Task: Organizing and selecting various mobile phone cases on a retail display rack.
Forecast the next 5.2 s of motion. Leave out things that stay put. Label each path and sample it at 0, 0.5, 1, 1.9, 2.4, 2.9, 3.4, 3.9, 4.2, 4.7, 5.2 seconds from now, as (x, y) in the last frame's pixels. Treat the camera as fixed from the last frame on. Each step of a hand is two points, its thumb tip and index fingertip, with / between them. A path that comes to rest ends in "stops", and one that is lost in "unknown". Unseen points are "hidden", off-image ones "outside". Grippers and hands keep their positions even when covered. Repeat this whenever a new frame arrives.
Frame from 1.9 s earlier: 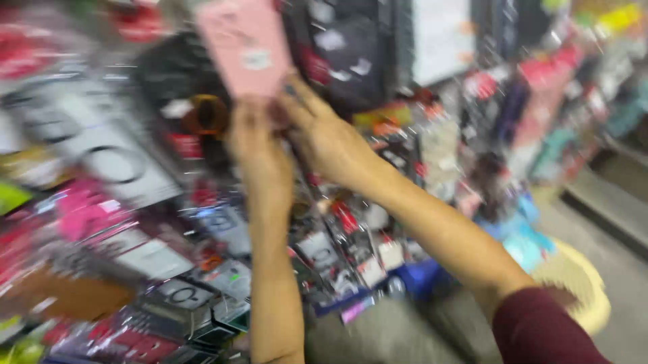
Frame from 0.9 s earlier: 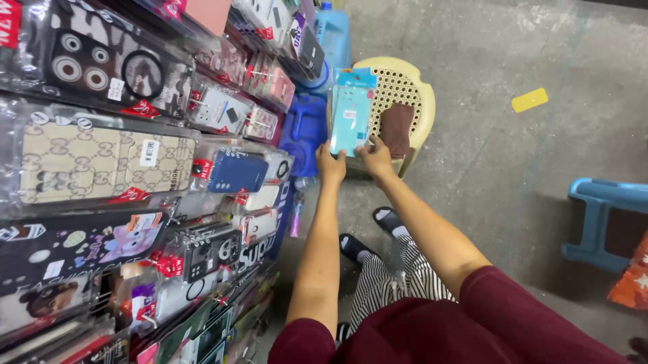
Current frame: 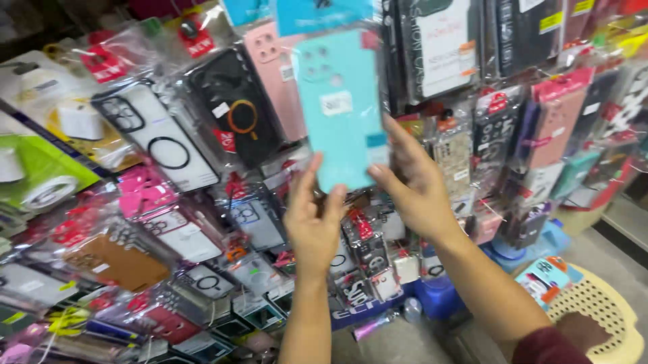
plain turquoise phone case: (341, 106) (287, 86) (284, 75) hidden hidden (288, 100) hidden hidden hidden hidden hidden
turquoise NASA print phone case: (544, 280) (544, 280) (544, 280) (537, 280) (539, 284) (523, 163) (260, 103) (273, 93) (281, 94) hidden hidden
left hand: (349, 190)/(323, 156) (301, 156)/(272, 124) (301, 143)/(282, 112) (498, 291)/(492, 277) (515, 292)/(510, 277) (477, 216)/(466, 181) (286, 165)/(249, 125) (285, 156)/(268, 130) (291, 155)/(282, 127) (437, 282)/(437, 267) (500, 304)/(489, 287)
right hand: (369, 173)/(387, 119) (322, 137)/(330, 85) (314, 136)/(298, 95) (533, 309)/(542, 309) (518, 302)/(531, 309) (503, 214)/(538, 187) (305, 140)/(314, 84) (307, 149)/(301, 100) (305, 147)/(300, 107) (567, 281)/(585, 283) (522, 305)/(533, 308)

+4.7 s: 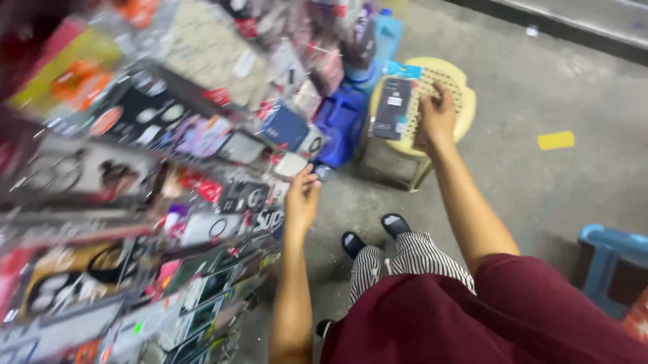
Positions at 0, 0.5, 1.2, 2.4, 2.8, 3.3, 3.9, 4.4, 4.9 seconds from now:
dark gray phone case with blue header: (393, 106) (395, 101) (256, 33) outside outside stops
left hand: (319, 183)/(312, 168) (383, 131)/(368, 122) (287, 164)/(229, 147) outside outside (307, 235)/(272, 227) (329, 216)/(295, 217) (257, 210)/(236, 212) (254, 197)/(225, 196)
right hand: (419, 93)/(432, 82) (398, 123)/(406, 118) (312, 127)/(313, 55) outside (126, 245)/(39, 230) (502, 148)/(508, 135) (458, 129)/(453, 116) (272, 195)/(258, 162) (253, 196)/(236, 168)

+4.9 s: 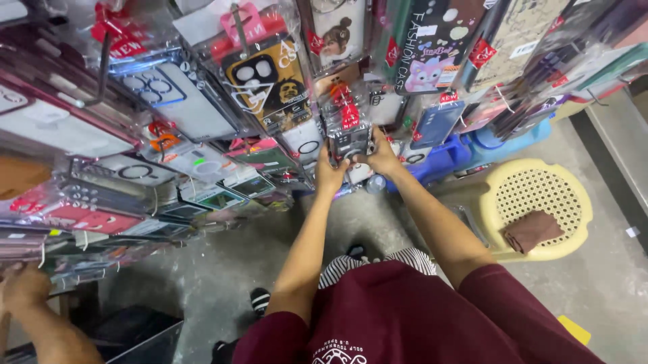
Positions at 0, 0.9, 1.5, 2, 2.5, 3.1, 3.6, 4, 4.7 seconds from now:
bundle of phone cases with panda print front: (349, 136) (376, 168) (526, 180) (530, 172) (519, 174) stops
bundle of black phone cases with white camera cutout: hidden (347, 119) (347, 119) (347, 119) (347, 119) (349, 116) (351, 123) (360, 146) (503, 199)
left hand: (348, 160)/(327, 138) (373, 192)/(349, 168) (507, 187)/(497, 174) (502, 175)/(485, 159) (388, 159)/(375, 147) (348, 143)/(326, 127) (350, 148)/(330, 132) (354, 167)/(333, 154) (490, 210)/(468, 193)
right hand: (352, 159)/(361, 126) (377, 188)/(379, 167) (519, 196)/(536, 192) (519, 190)/(543, 191) (443, 159)/(458, 141) (350, 127)/(363, 111) (352, 141)/(367, 121) (359, 161)/(366, 138) (502, 213)/(515, 201)

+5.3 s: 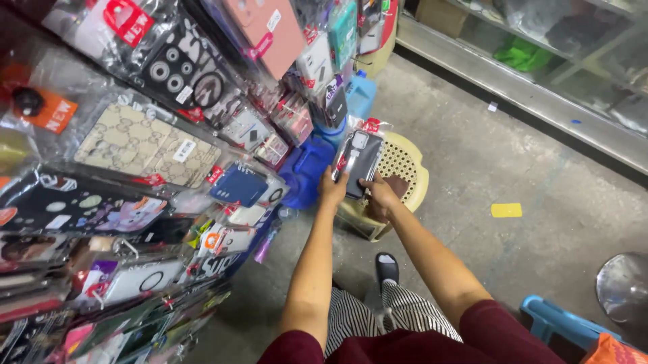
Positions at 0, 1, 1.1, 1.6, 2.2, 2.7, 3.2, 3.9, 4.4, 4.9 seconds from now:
black phone case with red NEW tag: hidden (143, 240) (145, 241) (162, 232) (163, 246) (180, 266) (218, 289) (356, 189) (425, 204) (367, 163)
bundle of phone cases with pink front: hidden hidden hidden hidden (171, 212) (185, 233) (211, 238) (381, 168) (445, 187) (382, 153)
left hand: (345, 171)/(330, 166) (170, 259)/(143, 260) (173, 252)/(137, 254) (183, 240)/(168, 240) (177, 249)/(151, 245) (207, 270)/(168, 270) (232, 298)/(190, 296) (356, 205)/(339, 186) (411, 209)/(395, 190) (366, 172)/(348, 156)
right hand: (354, 179)/(364, 166) (176, 246)/(175, 224) (160, 247)/(163, 220) (160, 238)/(162, 209) (164, 251)/(163, 220) (180, 277)/(166, 248) (214, 296)/(209, 262) (355, 192)/(375, 180) (421, 208)/(427, 203) (362, 164)/(378, 161)

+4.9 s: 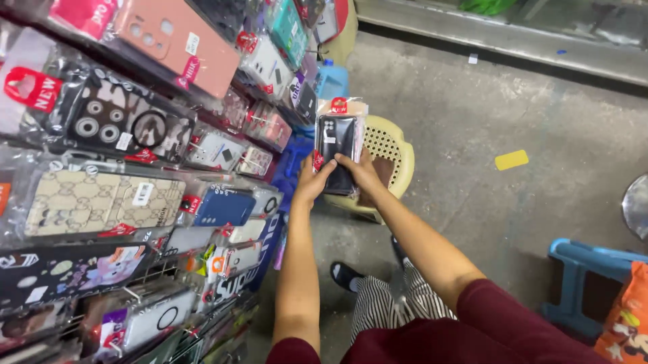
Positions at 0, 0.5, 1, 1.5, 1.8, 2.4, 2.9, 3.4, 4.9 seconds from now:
black phone case with red NEW tag: (338, 152) (339, 155) (332, 158) (328, 164) (334, 161) (343, 177) (338, 170) (345, 160) (353, 160)
bundle of phone cases with pink front: (359, 136) (359, 142) (350, 146) (348, 152) (352, 152) (358, 152) (347, 148) stops
brown cloth: (382, 172) (382, 172) (382, 172) (382, 172) (387, 173) (380, 172) (295, 161) (336, 127) (318, 176)
left hand: (340, 160)/(321, 149) (316, 136)/(335, 154) (317, 158)/(337, 166) (309, 159)/(320, 164) (313, 155)/(302, 151) (350, 196)/(322, 176) (307, 174)/(285, 158) (344, 141)/(350, 124) (315, 185)/(308, 168)
right hand: (333, 154)/(351, 146) (349, 137)/(358, 138) (331, 143)/(348, 135) (331, 151)/(349, 138) (381, 166)/(401, 157) (386, 176)/(389, 170) (326, 215)/(335, 172) (337, 208)/(332, 176) (367, 174)/(355, 156)

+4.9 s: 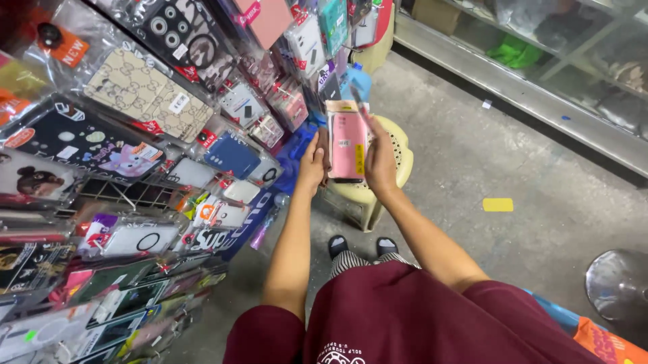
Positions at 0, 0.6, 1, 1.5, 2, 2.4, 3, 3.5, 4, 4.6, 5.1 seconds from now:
black phone case with red NEW tag: (364, 121) (343, 132) (352, 149) (355, 147) (344, 134) (328, 134) (349, 145) (346, 143) (345, 143) (369, 139) (392, 165)
bundle of phone cases with pink front: (347, 144) (347, 144) (347, 144) (347, 144) (347, 144) (347, 144) (347, 144) (347, 144) (347, 144) (344, 128) (353, 145)
brown cloth: (323, 150) (355, 143) (328, 121) (333, 124) (349, 145) (313, 147) (362, 125) (357, 123) (343, 161) (353, 162) (369, 182)
left hand: (321, 150)/(319, 132) (356, 152)/(360, 131) (337, 135)/(341, 117) (335, 140)/(337, 118) (359, 170)/(350, 140) (335, 154)/(308, 136) (368, 138)/(372, 126) (361, 139)/(365, 122) (344, 179)/(345, 158) (363, 175)/(353, 151) (373, 193)/(369, 169)
right hand: (372, 138)/(366, 120) (363, 162)/(373, 150) (363, 165)/(370, 153) (365, 163)/(371, 153) (371, 149)/(363, 157) (338, 164)/(347, 150) (358, 168)/(367, 154) (360, 166)/(366, 153) (358, 167)/(366, 153) (381, 165)/(389, 155) (399, 181)/(413, 174)

